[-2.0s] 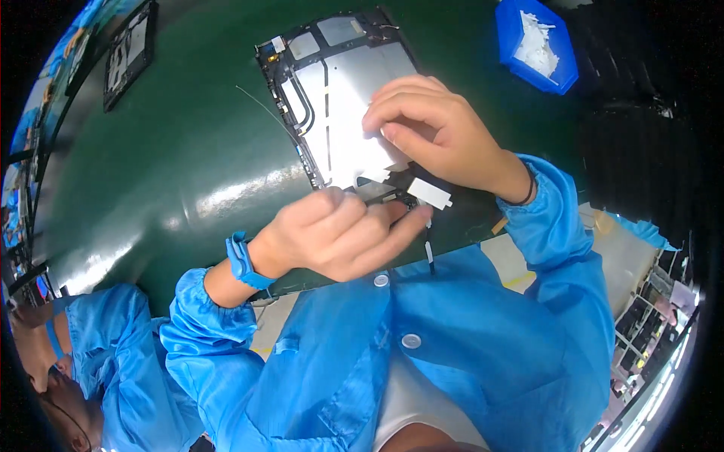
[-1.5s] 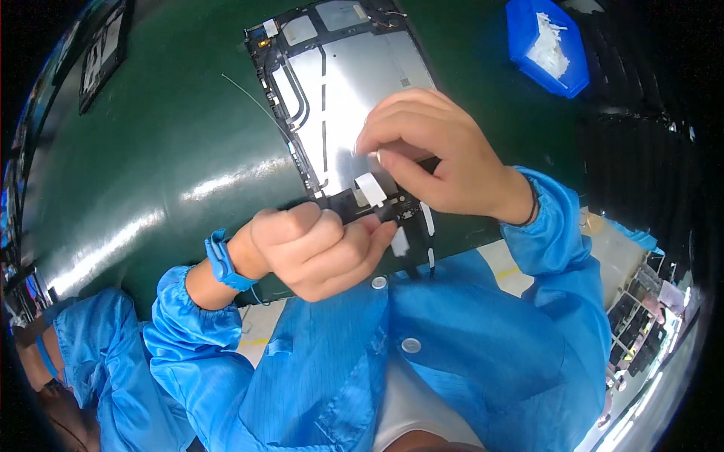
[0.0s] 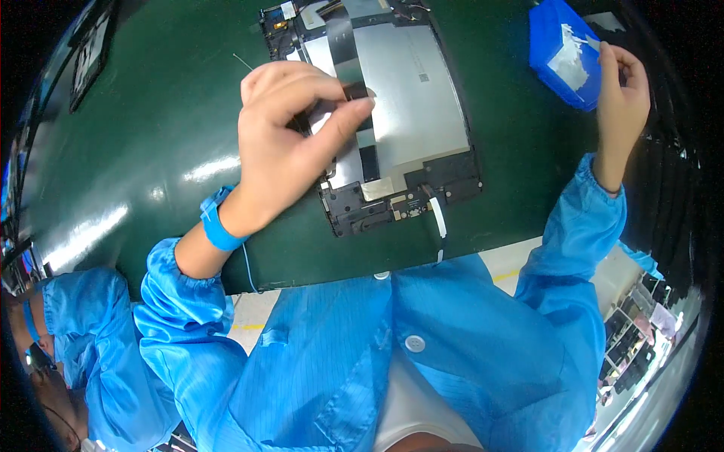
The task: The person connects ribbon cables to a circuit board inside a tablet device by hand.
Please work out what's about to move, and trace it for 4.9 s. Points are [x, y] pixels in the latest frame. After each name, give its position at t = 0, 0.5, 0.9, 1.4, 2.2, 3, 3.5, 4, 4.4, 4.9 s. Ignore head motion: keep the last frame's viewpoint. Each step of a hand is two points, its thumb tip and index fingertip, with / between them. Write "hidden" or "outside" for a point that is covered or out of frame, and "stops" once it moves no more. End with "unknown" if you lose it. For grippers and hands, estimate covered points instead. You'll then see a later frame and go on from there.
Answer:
open tablet chassis: [382, 111] [382, 111] [382, 111] [373, 114] [367, 120] stops
wide black ribbon cable: [355, 90] [361, 93] [361, 101] [344, 116] stops
narrow black ribbon cable: [440, 224] [440, 224] [440, 224] [440, 224] [437, 250] [435, 259] [388, 104] [389, 109] [386, 111] [395, 114]
small white adhesive backing strip: [436, 207] [436, 207] [436, 207] [436, 207] [428, 197] [437, 139] hidden hidden hidden hidden
left hand: [363, 111]/[343, 103] [356, 103]/[345, 92] [350, 101]/[325, 50] [341, 93]/[329, 65] [381, 224]/[408, 216] [390, 237]/[411, 236] [378, 108]/[376, 99] [377, 112]/[372, 106] [375, 114]/[364, 107] [378, 116]/[365, 105]
right hand: [606, 47]/[608, 39] [439, 153]/[414, 122] [400, 170]/[374, 115] [455, 202]/[412, 200] [443, 198]/[430, 168] [451, 130]/[460, 125] [586, 64]/[590, 52] [423, 194]/[413, 179] [423, 185]/[411, 176] [429, 185]/[418, 178]

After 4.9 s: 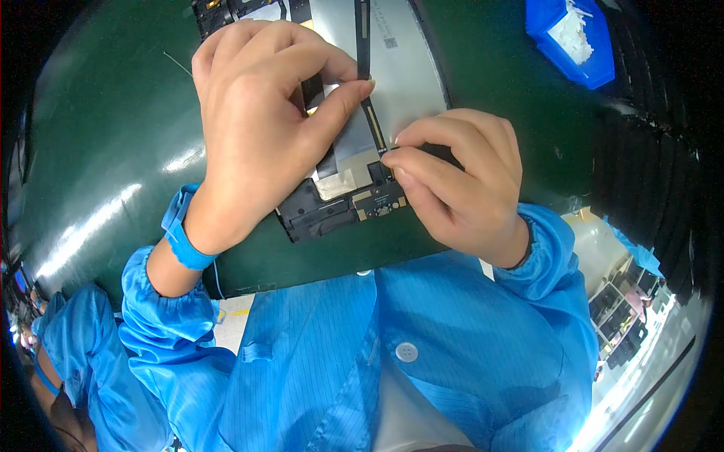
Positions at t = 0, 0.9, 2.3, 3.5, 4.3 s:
narrow black ribbon cable: [364, 82] [326, 65] hidden hidden hidden
left hand: [348, 89]/[331, 76] [337, 78]/[327, 23] [327, 110]/[290, 45] [394, 186]/[408, 172] [404, 171]/[420, 157]
right hand: [413, 167]/[399, 160] [394, 206]/[383, 172] unknown

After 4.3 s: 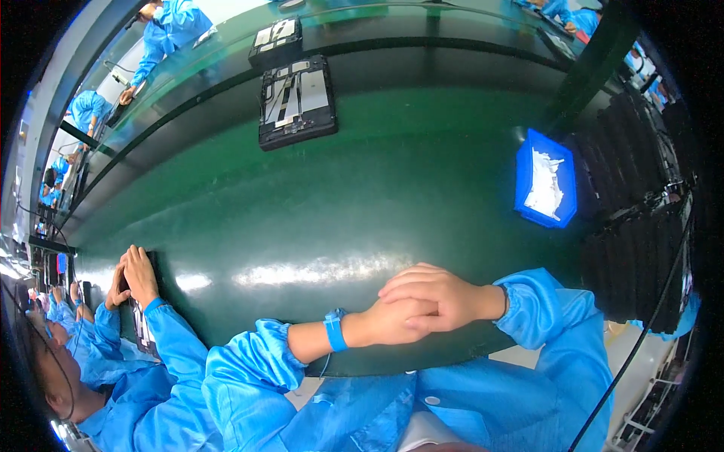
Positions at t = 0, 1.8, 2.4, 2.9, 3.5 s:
left hand: [431, 322]/[443, 314] [444, 316]/[455, 308] stops

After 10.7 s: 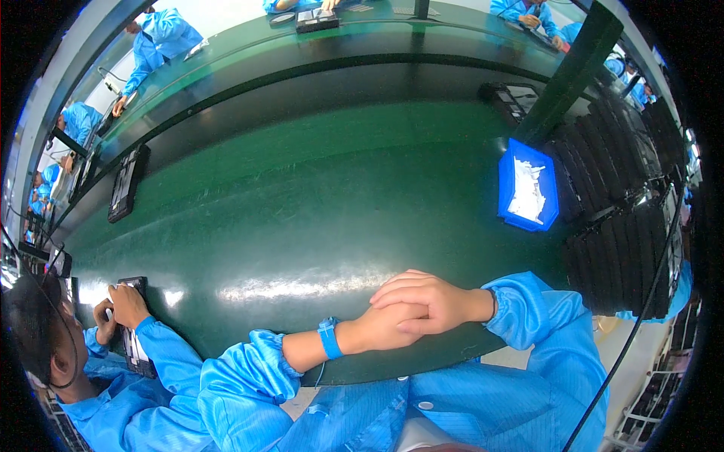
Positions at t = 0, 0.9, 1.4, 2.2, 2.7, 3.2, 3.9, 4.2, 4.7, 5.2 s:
open tablet chassis: [518, 102] [518, 102] [518, 102] [518, 102] [518, 102] [518, 102] [518, 102] [518, 102] [453, 110] [449, 110]
left hand: [424, 327]/[432, 320] [426, 327]/[438, 319] [425, 326]/[436, 319] [424, 327]/[434, 320] [420, 328]/[431, 321] [421, 328]/[433, 322] [424, 327]/[437, 319] [427, 322]/[435, 320] [448, 325]/[453, 324] [442, 319]/[449, 319]
right hand: [398, 329]/[379, 305] [400, 327]/[380, 305] [398, 328]/[378, 304] [398, 330]/[377, 306] [395, 331]/[374, 306] [396, 329]/[374, 307] [399, 329]/[378, 306] [433, 201]/[417, 184] [444, 94]/[445, 89] [446, 92]/[450, 85]

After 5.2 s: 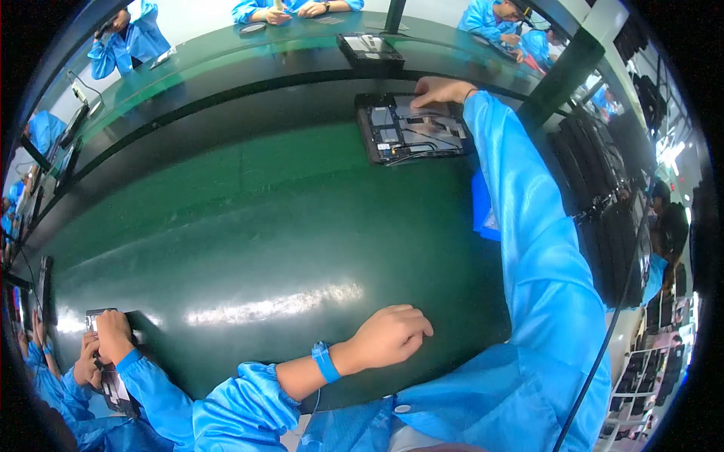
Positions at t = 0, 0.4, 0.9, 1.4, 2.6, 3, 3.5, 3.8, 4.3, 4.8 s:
open tablet chassis: [416, 125] [403, 70] [392, 239] [386, 289] [379, 286] stops
wide black ribbon cable: [428, 131] [428, 131] [428, 131] [428, 131] [380, 375] [372, 374] [372, 370] [352, 280] [362, 294] [357, 295]
white adhesive backing strips: hidden hidden hidden hidden [384, 338] [383, 332] [405, 263] [511, 194] hidden hidden
left hand: [420, 336]/[426, 334] [402, 310]/[413, 310] [380, 313]/[320, 249] [363, 359]/[328, 310] [361, 351]/[378, 347] [362, 346]/[369, 349] [368, 344]/[371, 353] [375, 302]/[369, 295] [377, 297]/[373, 289] [367, 287]/[360, 249]
right hand: [413, 108]/[417, 100] [414, 64]/[423, 51] [418, 188]/[405, 182] [411, 258]/[414, 220] [399, 332]/[389, 324] [393, 342]/[391, 330] [424, 256]/[427, 251] [516, 193]/[520, 182] [423, 353]/[404, 339] [412, 310]/[396, 280]

